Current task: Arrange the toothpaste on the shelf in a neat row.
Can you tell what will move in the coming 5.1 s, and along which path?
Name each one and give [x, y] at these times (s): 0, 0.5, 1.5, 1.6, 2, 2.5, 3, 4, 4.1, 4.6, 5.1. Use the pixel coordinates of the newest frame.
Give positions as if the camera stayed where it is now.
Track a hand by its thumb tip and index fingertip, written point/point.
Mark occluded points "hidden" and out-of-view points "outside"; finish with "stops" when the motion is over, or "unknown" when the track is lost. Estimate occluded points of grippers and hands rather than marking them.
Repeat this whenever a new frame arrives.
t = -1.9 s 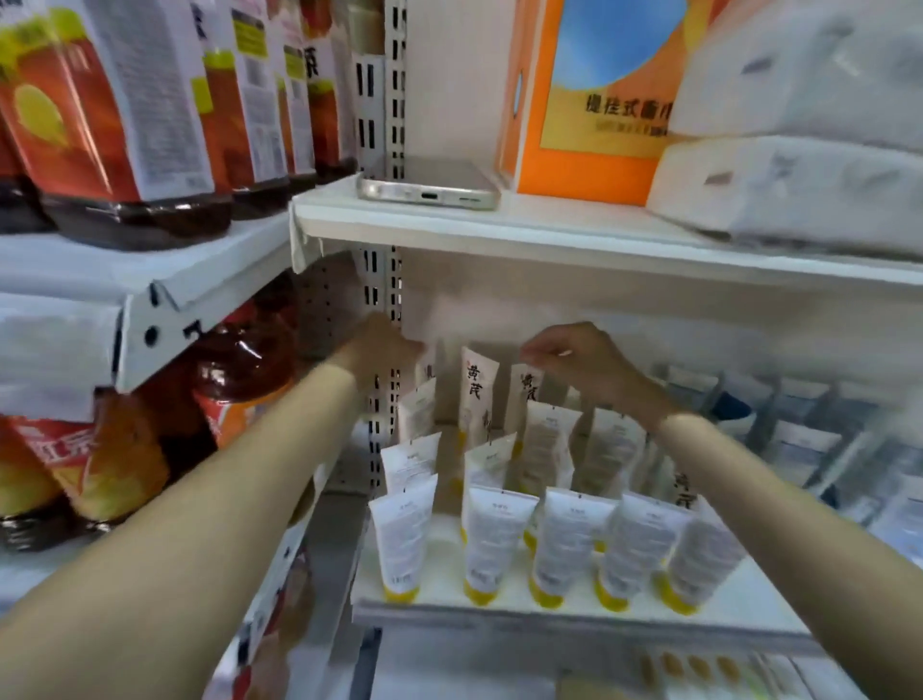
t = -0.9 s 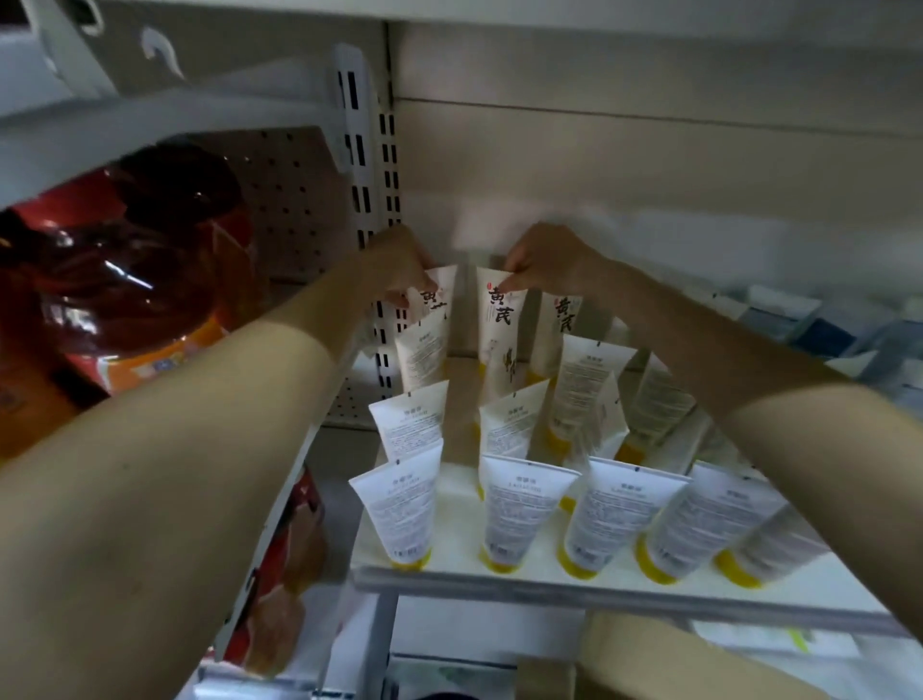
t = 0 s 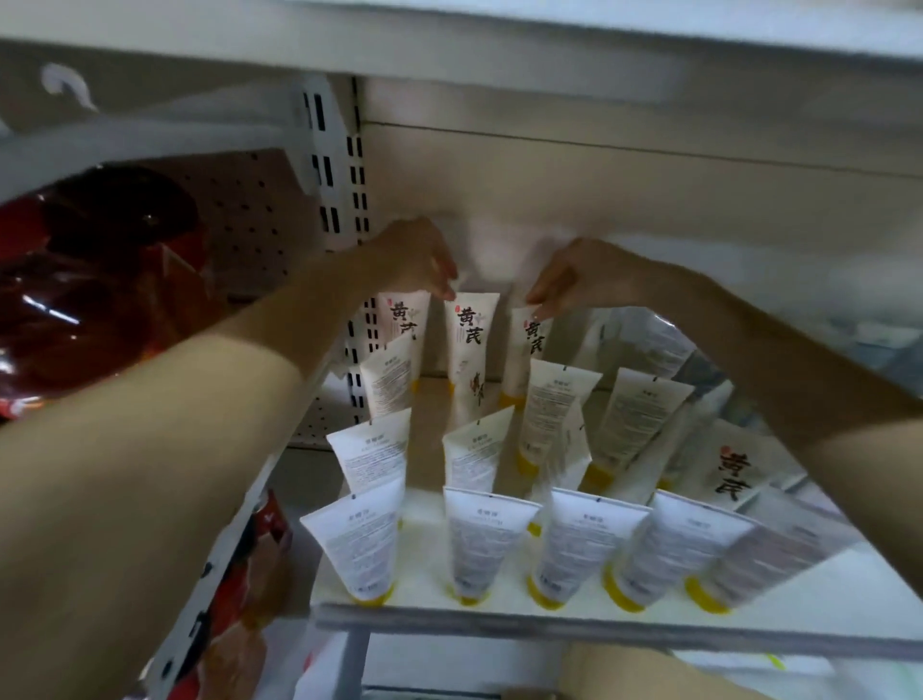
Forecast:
left hand: [453, 296]/[455, 279] [456, 308]/[469, 298] [522, 316]/[520, 302] [524, 316]/[523, 304] [525, 317]/[528, 303] stops
right hand: [534, 321]/[528, 306] [527, 324]/[529, 315] [595, 333]/[589, 317] [592, 331]/[591, 320] [594, 325]/[612, 324] [672, 315]/[674, 306] [674, 327]/[665, 309] [689, 343]/[667, 322] [683, 341]/[669, 323] [667, 333]/[681, 324] [671, 336]/[672, 327]

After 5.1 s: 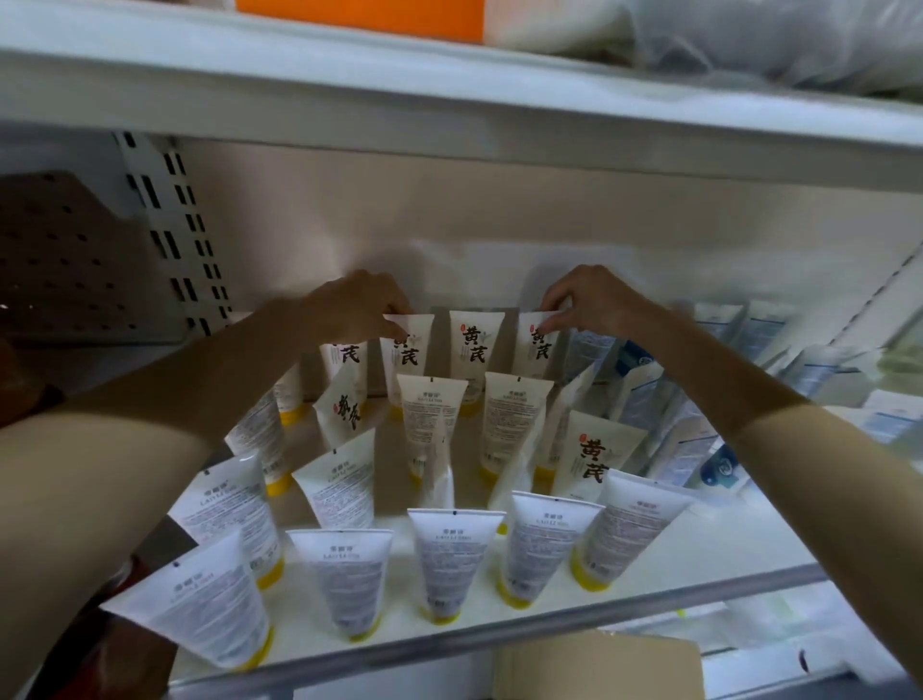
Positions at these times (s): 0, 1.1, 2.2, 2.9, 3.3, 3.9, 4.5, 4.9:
white tube with yellow cap: [407, 349] [376, 369] stops
white tube with yellow cap: [537, 345] hidden hidden [455, 353] stops
white tube with yellow cap: [257, 430] [244, 415] [240, 416] [218, 427] [192, 438] [185, 441] [197, 425] [198, 424]
left hand: [404, 332]/[409, 316] [265, 376]/[243, 372] [254, 360]/[256, 376] [192, 395]/[224, 401] [197, 393]/[222, 400] [207, 392]/[221, 410] [189, 395]/[180, 388] [202, 402]/[204, 385]
right hand: [538, 332]/[539, 324] [329, 376]/[315, 354] [302, 363]/[303, 353] [221, 376]/[227, 375] [192, 378]/[210, 380] [189, 382]/[224, 381] [200, 379]/[194, 376] [232, 389]/[225, 377]

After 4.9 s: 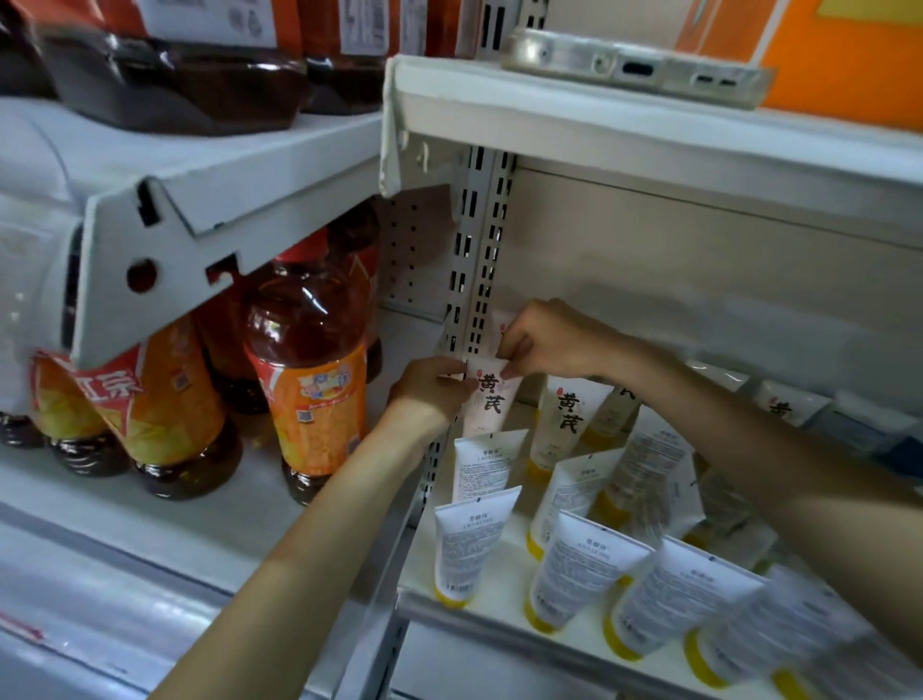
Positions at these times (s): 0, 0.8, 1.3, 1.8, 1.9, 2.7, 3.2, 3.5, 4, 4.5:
white tube with yellow cap: [489, 395] [512, 389] stops
white tube with yellow cap: [567, 416] [567, 416] [567, 416] [578, 414] [580, 413] [599, 417] [663, 414] stops
white tube with yellow cap: [742, 484] [742, 484] [742, 484] [742, 484] [742, 484] [742, 484] [742, 484] [742, 478] [728, 475] [714, 477]
left hand: [475, 378]/[471, 364] [511, 343]/[496, 314] [604, 390]/[599, 366] [591, 409]/[570, 402] [590, 408]/[572, 402] [590, 404]/[573, 400] [667, 412]/[654, 385] [678, 426]/[666, 415] [670, 416]/[666, 411] [673, 417]/[670, 413]
right hand: [497, 374]/[489, 362] [572, 324]/[566, 318] [655, 420]/[657, 416] [657, 401]/[650, 400] [660, 404]/[654, 404] [647, 413]/[655, 406] [745, 426]/[738, 417] [748, 453]/[763, 448] [739, 430]/[729, 415] [744, 431]/[730, 423]

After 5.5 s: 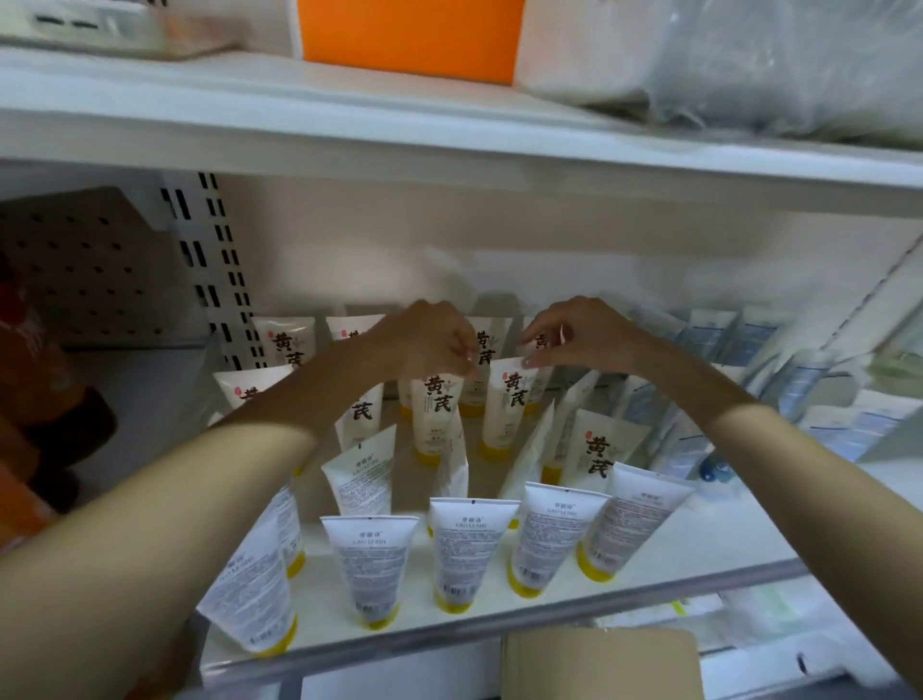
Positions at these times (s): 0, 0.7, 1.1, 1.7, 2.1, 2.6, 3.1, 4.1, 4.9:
white tube with yellow cap: [571, 413] [571, 412] [574, 394] [571, 392] [572, 396] [565, 400] [572, 399] [578, 388] [578, 388]
left hand: [481, 372]/[480, 351] [521, 381]/[510, 384] [519, 382]/[509, 379] [513, 386]/[502, 380] [514, 384]/[507, 377] [509, 374]/[505, 371] [504, 352]/[495, 346] [531, 412]/[523, 377] [579, 336]/[571, 317]
right hand: [521, 365]/[520, 348] [583, 392]/[577, 380] [577, 379]/[585, 374] [568, 374]/[546, 335] [569, 369]/[557, 354] [571, 384]/[563, 363] [572, 373]/[571, 365] [683, 418]/[676, 402] [704, 360]/[692, 347]

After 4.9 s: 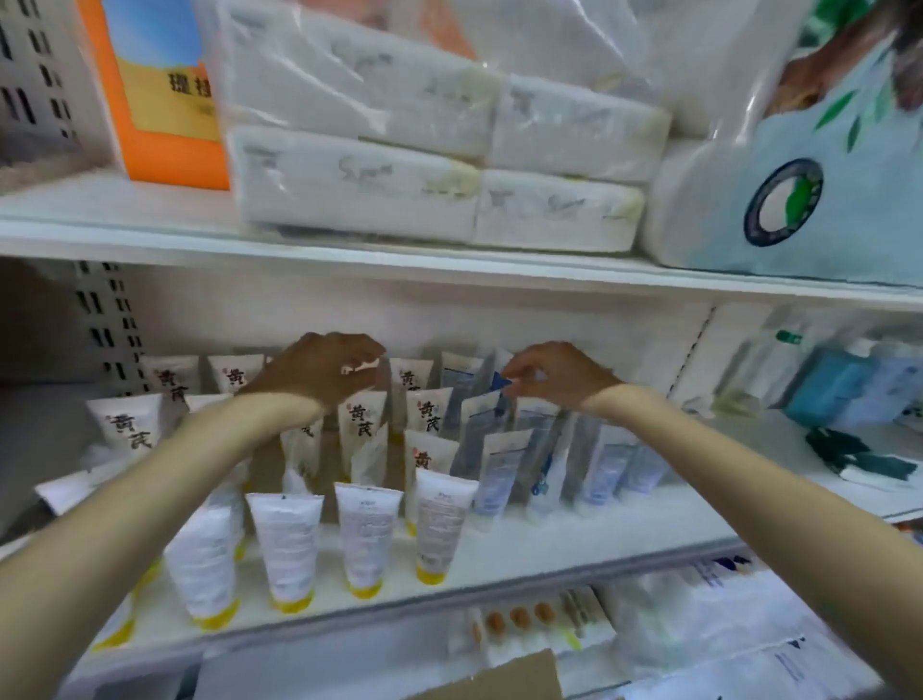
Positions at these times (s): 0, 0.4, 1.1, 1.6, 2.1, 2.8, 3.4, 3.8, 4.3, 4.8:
left hand: [384, 367]/[388, 353] [443, 386]/[434, 374] [435, 404]/[433, 389] [437, 403]/[434, 394] [435, 406]/[433, 399] [436, 409]/[432, 397] [448, 382]/[439, 373] [446, 375]/[427, 340] [440, 379]/[427, 347] [436, 383]/[423, 348]
right hand: [504, 388]/[503, 379] [487, 405]/[485, 399] [474, 405]/[458, 378] [488, 408]/[472, 402] [497, 415]/[468, 398] [476, 405]/[476, 399] [480, 396]/[485, 395] [465, 347]/[463, 343] [456, 364]/[453, 353] [457, 363]/[451, 357]

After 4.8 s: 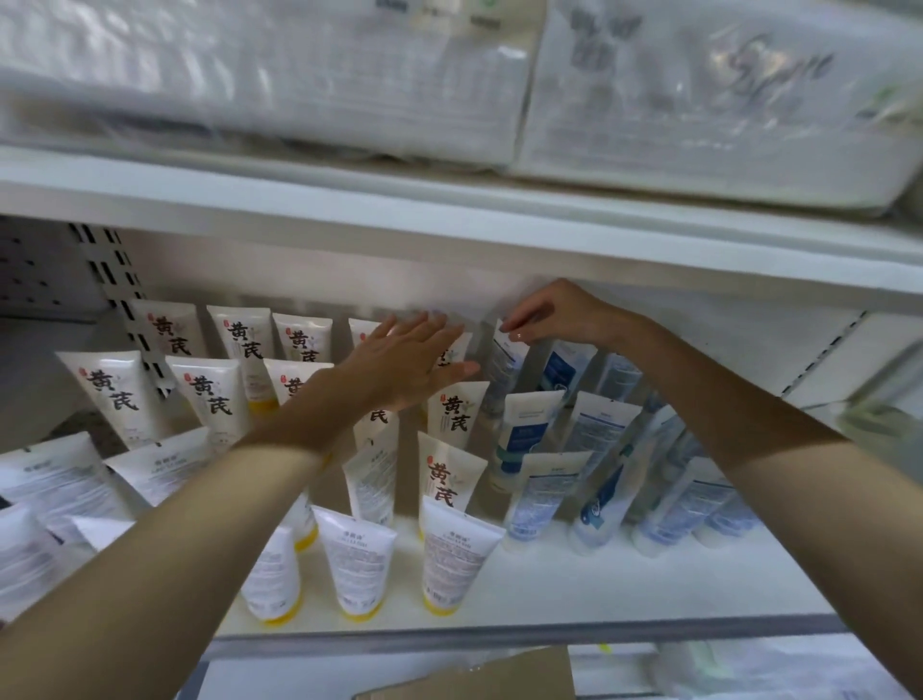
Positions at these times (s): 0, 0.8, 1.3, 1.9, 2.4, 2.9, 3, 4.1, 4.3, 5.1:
white and blue tube: [503, 361] [508, 368] [513, 366] [519, 364] [512, 361] [516, 361] [528, 360] stops
white and blue tube: [565, 368] [565, 368] [565, 368] [565, 368] [575, 364] [581, 368] [583, 367] [594, 368] stops
left hand: [471, 366]/[463, 316] [470, 367]/[463, 315] [472, 370]/[464, 316] [515, 331]/[500, 300] [505, 347]/[509, 327] [505, 344]/[497, 335] [510, 328]/[499, 320] [619, 429]/[580, 433] [608, 388]/[566, 354] [581, 393]/[560, 376]
right hand: [504, 341]/[497, 332] [502, 347]/[509, 330] [514, 344]/[523, 340] [562, 327]/[568, 336] [571, 353]/[571, 347] [584, 349]/[581, 343] [584, 351]/[580, 343] [728, 428]/[721, 430] [692, 396]/[688, 405] [647, 400]/[646, 404]

